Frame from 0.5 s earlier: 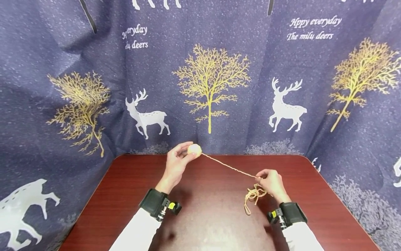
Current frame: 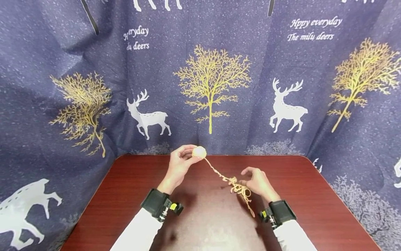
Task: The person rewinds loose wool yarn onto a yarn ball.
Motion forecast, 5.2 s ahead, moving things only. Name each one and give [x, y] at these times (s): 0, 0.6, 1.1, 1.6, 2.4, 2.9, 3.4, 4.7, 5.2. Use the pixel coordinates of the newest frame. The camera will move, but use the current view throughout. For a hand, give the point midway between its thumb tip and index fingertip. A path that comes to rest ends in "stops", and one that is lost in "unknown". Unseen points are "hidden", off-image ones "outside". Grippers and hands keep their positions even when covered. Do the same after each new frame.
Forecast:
pale yellow yarn ball with loose strand: [199, 153] [208, 156] [205, 154] [202, 150] [205, 162] [210, 171] [205, 166] [199, 160] [202, 163]
left hand: [198, 153] [205, 157] [203, 155] [199, 151] [202, 161] [207, 170] [205, 164] [201, 159] [204, 164]
right hand: [240, 179] [212, 164] [213, 164] [217, 165] [227, 161] [229, 159] [230, 160] [218, 176] [220, 172]

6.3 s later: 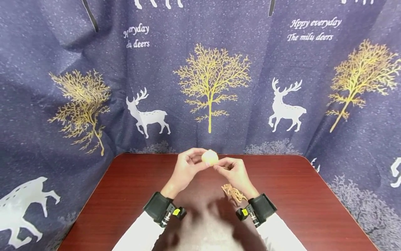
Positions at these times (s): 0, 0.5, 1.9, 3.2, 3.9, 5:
pale yellow yarn ball with loose strand: [210, 158] [205, 160] [202, 155] [201, 151] [217, 188] [210, 181]
left hand: [208, 159] [206, 162] [202, 157] [200, 155] [214, 187] [208, 183]
right hand: [214, 168] [215, 171] [215, 173] [217, 176] [230, 157] [230, 155]

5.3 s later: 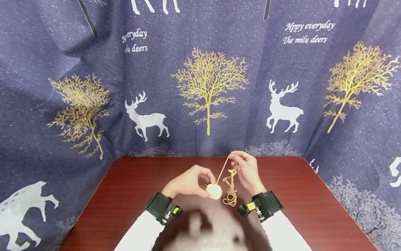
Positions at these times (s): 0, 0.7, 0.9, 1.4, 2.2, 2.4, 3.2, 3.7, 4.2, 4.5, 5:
pale yellow yarn ball with loose strand: [214, 191] [205, 158] [206, 171] [215, 192] [206, 157] [205, 161] [219, 179] [205, 155] [216, 188] [219, 177] [205, 157]
left hand: [211, 192] [204, 161] [206, 174] [212, 193] [205, 158] [205, 161] [218, 180] [204, 156] [215, 189] [219, 177] [206, 160]
right hand: [230, 155] [213, 177] [218, 170] [223, 161] [212, 177] [213, 176] [224, 164] [217, 178] [223, 165] [221, 169] [217, 177]

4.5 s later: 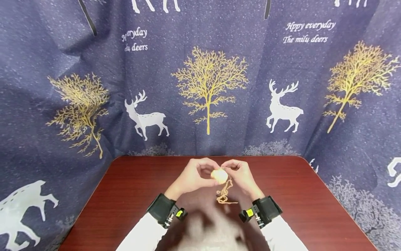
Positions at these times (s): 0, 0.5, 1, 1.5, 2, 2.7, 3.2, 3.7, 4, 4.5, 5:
pale yellow yarn ball with loose strand: [219, 176] [205, 157] [221, 186] [214, 158] [207, 176] [217, 166] [205, 167] [216, 199] [219, 178] [206, 164] [216, 196]
left hand: [219, 177] [206, 159] [220, 187] [211, 159] [208, 178] [215, 167] [206, 169] [215, 200] [217, 179] [207, 167] [216, 196]
right hand: [221, 169] [217, 177] [223, 164] [220, 174] [221, 173] [220, 172] [219, 178] [226, 163] [223, 172] [218, 181] [225, 164]

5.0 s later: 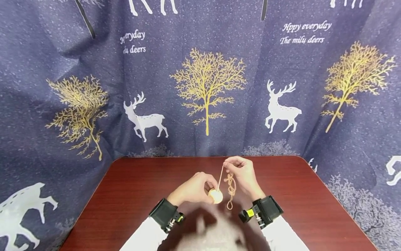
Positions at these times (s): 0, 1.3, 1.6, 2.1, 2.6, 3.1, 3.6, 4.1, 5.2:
pale yellow yarn ball with loose strand: [216, 196] [215, 185] [220, 175] [205, 163] [215, 195] [212, 158] [209, 169] [221, 193] [218, 194]
left hand: [215, 197] [214, 187] [217, 176] [205, 166] [213, 195] [209, 160] [208, 173] [218, 193] [217, 193]
right hand: [224, 164] [229, 163] [222, 170] [217, 180] [231, 159] [218, 178] [223, 176] [228, 166] [223, 170]

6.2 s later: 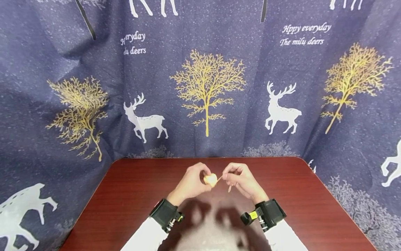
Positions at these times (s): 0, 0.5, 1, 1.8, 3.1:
pale yellow yarn ball with loose strand: [211, 180] [219, 176] [207, 172] [211, 159] [213, 176]
left hand: [209, 182] [215, 178] [206, 176] [208, 162] [209, 175]
right hand: [223, 177] [219, 179] stops

